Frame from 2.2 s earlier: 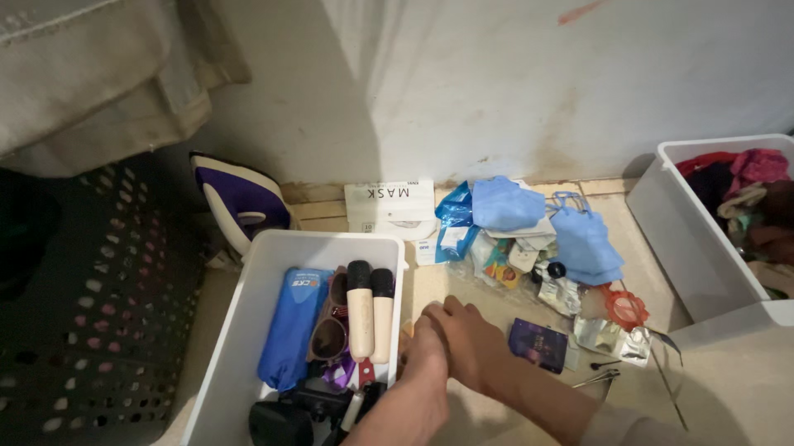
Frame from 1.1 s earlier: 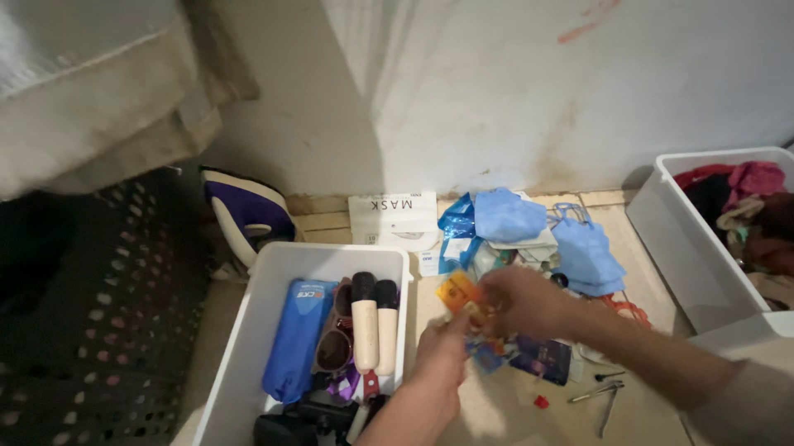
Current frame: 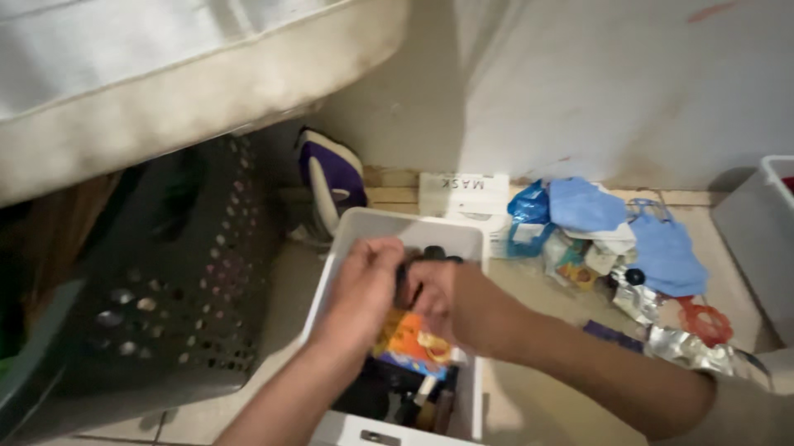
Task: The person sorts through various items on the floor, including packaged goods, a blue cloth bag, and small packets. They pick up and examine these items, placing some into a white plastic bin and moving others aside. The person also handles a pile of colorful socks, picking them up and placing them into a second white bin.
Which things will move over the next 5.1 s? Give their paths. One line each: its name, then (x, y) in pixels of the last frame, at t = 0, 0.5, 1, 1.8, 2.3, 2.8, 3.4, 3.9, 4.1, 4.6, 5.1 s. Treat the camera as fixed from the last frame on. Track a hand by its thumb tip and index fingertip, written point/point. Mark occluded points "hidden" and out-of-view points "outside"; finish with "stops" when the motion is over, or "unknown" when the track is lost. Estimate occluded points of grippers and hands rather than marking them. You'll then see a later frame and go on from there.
bunch of orange and blue packets: (412, 344) (420, 394) stops
yellow and teal packet: (572, 266) (572, 266) (572, 266) (554, 262) (545, 260) (547, 264) (564, 295) (555, 346) (544, 319) (451, 326) (436, 392)
small white case: (600, 259) (600, 259) (600, 259) (600, 259) (600, 259) (600, 259) (594, 277) (595, 315) (594, 286) (497, 254) (439, 305)
left hand: (389, 247)/(398, 250) (411, 296)/(414, 301) (436, 287)/(435, 286) (596, 254)/(584, 262) (557, 279)/(508, 243) (569, 277)/(526, 260) (572, 284)/(545, 283) (557, 348)/(546, 325) (537, 308)/(528, 294) (443, 321)/(443, 307) (407, 391)/(421, 379)
right hand: (430, 326)/(413, 309) (433, 371)/(428, 366) (423, 368)/(410, 346) (636, 251)/(623, 240) (649, 282)/(637, 262) (629, 282)/(617, 262) (596, 284)/(590, 272) (581, 316)/(582, 299) (582, 285)/(572, 276) (489, 255)/(481, 249) (445, 299)/(442, 287)

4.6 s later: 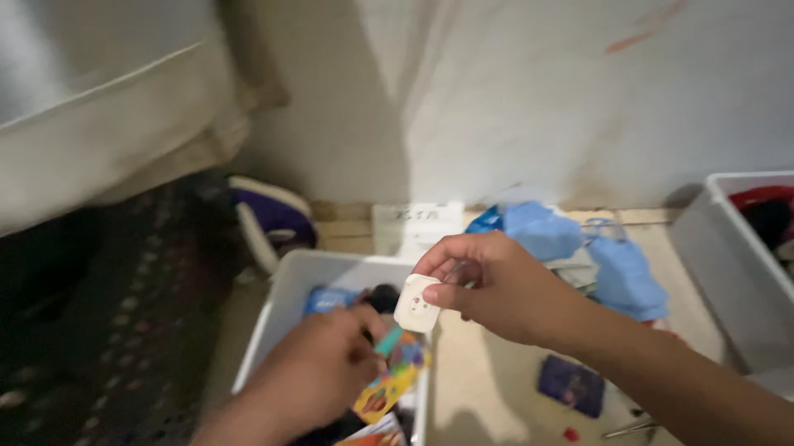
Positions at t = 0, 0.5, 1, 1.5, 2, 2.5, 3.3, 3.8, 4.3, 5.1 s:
yellow and teal packet: (391, 374) (394, 436) outside hidden hidden hidden hidden hidden hidden hidden
small white case: (418, 304) (379, 351) (387, 393) (378, 409) hidden hidden hidden hidden hidden hidden
light blue face mask: (541, 229) (541, 229) (541, 229) (541, 229) (541, 229) (541, 229) (555, 222) (556, 242) (547, 244) (557, 193)
light blue face masks with loops: (625, 276) (625, 276) (625, 276) (625, 276) (625, 276) (625, 276) (625, 276) (607, 298) (605, 290) (574, 189)
left hand: (385, 368)/(386, 351) (365, 437)/(380, 422) (340, 423)/(362, 400) (367, 303)/(374, 304) (521, 219)/(516, 213) (508, 275)/(482, 276) (517, 231)/(516, 233) (545, 250)/(526, 257) (526, 270)/(505, 241) (504, 173)/(526, 179)
right hand: (425, 296)/(419, 288) (394, 338)/(391, 325) (392, 368)/(387, 372) (398, 322)/(396, 314) (583, 179)/(567, 181) (597, 261)/(590, 247) (576, 219)/(581, 217) (602, 285)/(625, 266) (607, 297)/(630, 273) (572, 199)/(567, 189)

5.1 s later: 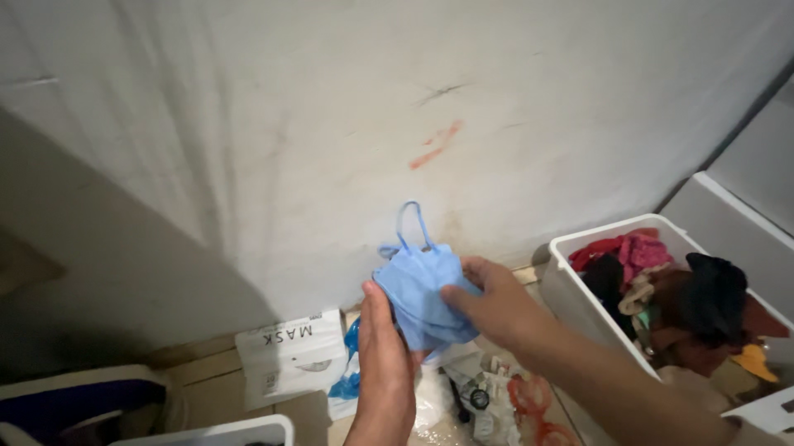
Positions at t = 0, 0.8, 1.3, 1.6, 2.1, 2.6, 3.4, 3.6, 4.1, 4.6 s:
light blue face mask: (407, 312) (329, 330) (332, 336) (333, 341) (379, 328) (459, 342) (464, 330) (466, 329) (475, 325) (489, 304)
light blue face masks with loops: (431, 295) (349, 319) (351, 327) (348, 332) (391, 320) (464, 339) (469, 327) (471, 326) (480, 322) (493, 301)
folded light blue face mask: hidden (432, 329) (436, 313) (446, 279) (407, 322) (466, 342) (469, 332) (472, 330) (480, 326) (493, 306)
clear plastic bag with white masks: (433, 399) (433, 399) (433, 399) (433, 399) (433, 399) (428, 388) (423, 376) (422, 368) (415, 351) (390, 329)
left hand: (363, 285)/(397, 275) (327, 321)/(301, 314) (330, 324)/(304, 315) (322, 334)/(292, 329) (378, 313)/(349, 303) (415, 352)/(365, 363) (409, 376)/(386, 404) (431, 374)/(410, 381) (439, 362)/(401, 362) (383, 326)/(365, 317)
right hand: (442, 290)/(442, 274) (434, 365)/(465, 314) (456, 330)/(468, 291) (471, 273)/(463, 269) (425, 315)/(449, 298) (467, 321)/(472, 303) (476, 311)/(480, 299) (479, 310)/(483, 300) (488, 305)/(490, 296) (503, 286)/(502, 277)

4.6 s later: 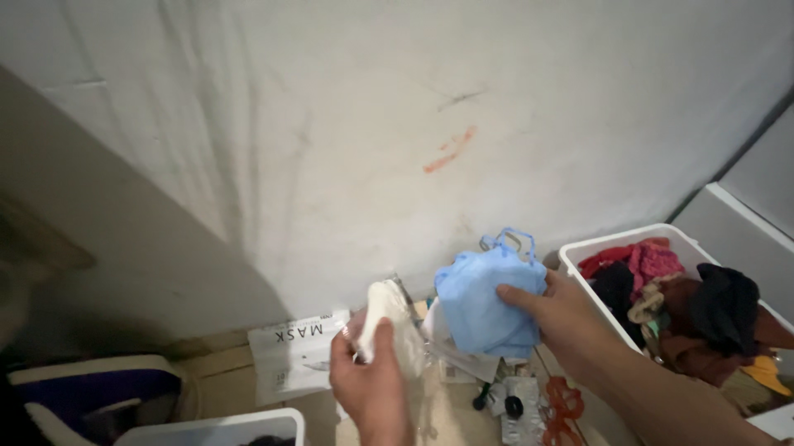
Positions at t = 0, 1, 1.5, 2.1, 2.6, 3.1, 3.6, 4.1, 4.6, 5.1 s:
light blue face mask: (488, 302) (499, 340) (485, 308) (473, 318) (465, 337) (457, 351) (466, 369) (462, 374) (443, 358) (457, 378)
light blue face masks with loops: (491, 300) (503, 337) (487, 306) (476, 317) (467, 337) (460, 351) (467, 369) (463, 374) (444, 358) (460, 378)
folded light blue face mask: (491, 305) (502, 342) (487, 310) (476, 320) (467, 341) (460, 355) (467, 372) (463, 377) (444, 362) (460, 380)
clear plastic bag with white masks: (390, 325) (413, 367) (437, 360) (452, 375) (452, 383) (457, 393) (467, 397) (464, 383) (440, 371) (451, 382)
left hand: (383, 322)/(365, 313) (405, 389)/(409, 370) (424, 374)/(414, 362) (445, 323)/(453, 291) (446, 323)/(446, 315) (455, 328)/(452, 319) (451, 319)/(447, 318) (451, 294)/(447, 290) (436, 325)/(410, 313) (431, 321)/(435, 329)
right hand: (502, 285)/(501, 277) (487, 320)/(495, 319) (481, 316)/(474, 265) (474, 308)/(459, 245) (461, 320)/(446, 301) (463, 322)/(464, 306) (468, 299)/(460, 321) (469, 340)/(480, 344) (474, 292)/(456, 307) (455, 299)/(450, 313)

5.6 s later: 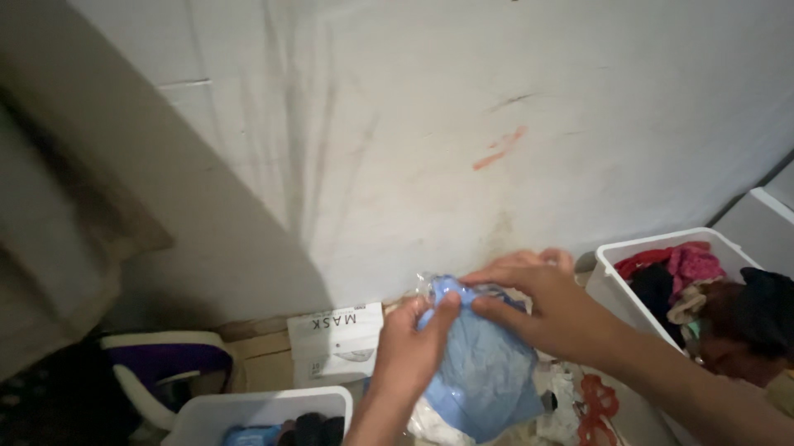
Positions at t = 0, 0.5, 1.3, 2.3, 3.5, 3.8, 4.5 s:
light blue face mask: (481, 365) (349, 389) outside (251, 445) stops
light blue face masks with loops: (484, 365) (351, 389) outside (252, 445) stops
folded light blue face mask: (484, 368) (349, 394) outside outside stops
clear plastic bag with white masks: (475, 374) (346, 402) outside outside stops
red plastic rings: (597, 413) (597, 413) (597, 413) (597, 413) (490, 329) (352, 366) outside
left hand: (455, 294)/(453, 308) (320, 299)/(296, 318) (274, 443)/(278, 423) (536, 379)/(531, 358) (481, 314)/(496, 325) (362, 359)/(360, 348) outside
right hand: (478, 303)/(465, 279) (363, 364)/(360, 352) (297, 425)/(294, 406) (563, 352)/(561, 333) (519, 346)/(496, 335) (413, 373)/(387, 354) (384, 359)/(378, 355)

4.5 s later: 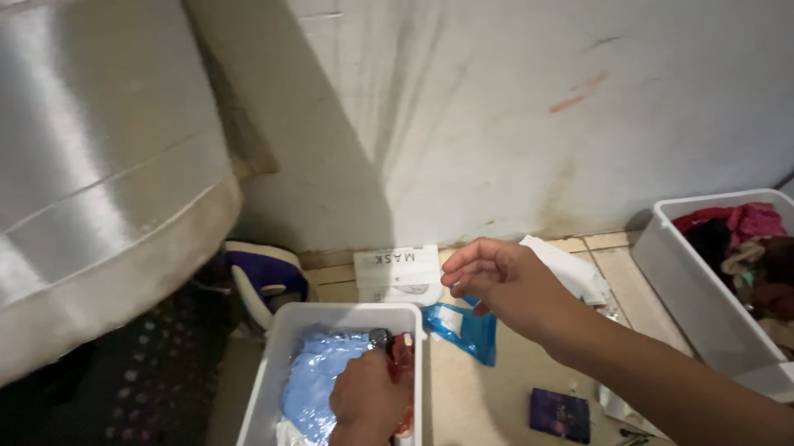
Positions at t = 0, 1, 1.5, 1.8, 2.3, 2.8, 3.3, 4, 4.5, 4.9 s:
small black ring: (595, 335) (595, 335) (587, 345) (537, 340) (507, 344) (482, 322) (354, 352) hidden hidden hidden
short black strap: (564, 327) (564, 327) (564, 327) (557, 326) (546, 325) (512, 286) (379, 327) hidden hidden hidden
left hand: (410, 368)/(394, 376) (480, 273)/(465, 274) (550, 355)/(539, 345) (521, 328)/(532, 327) (501, 339)/(508, 332) (470, 317)/(478, 311) (380, 356)/(387, 349) outside (408, 345)/(397, 350) (464, 274)/(457, 266)
right hand: (457, 281)/(451, 277) (584, 296)/(574, 287) (580, 356)/(569, 340) (557, 326)/(550, 315) (553, 335)/(542, 326) (519, 262)/(506, 255) (384, 314)/(387, 303) (363, 357)/(360, 350) (429, 310)/(420, 304) (566, 238)/(555, 243)

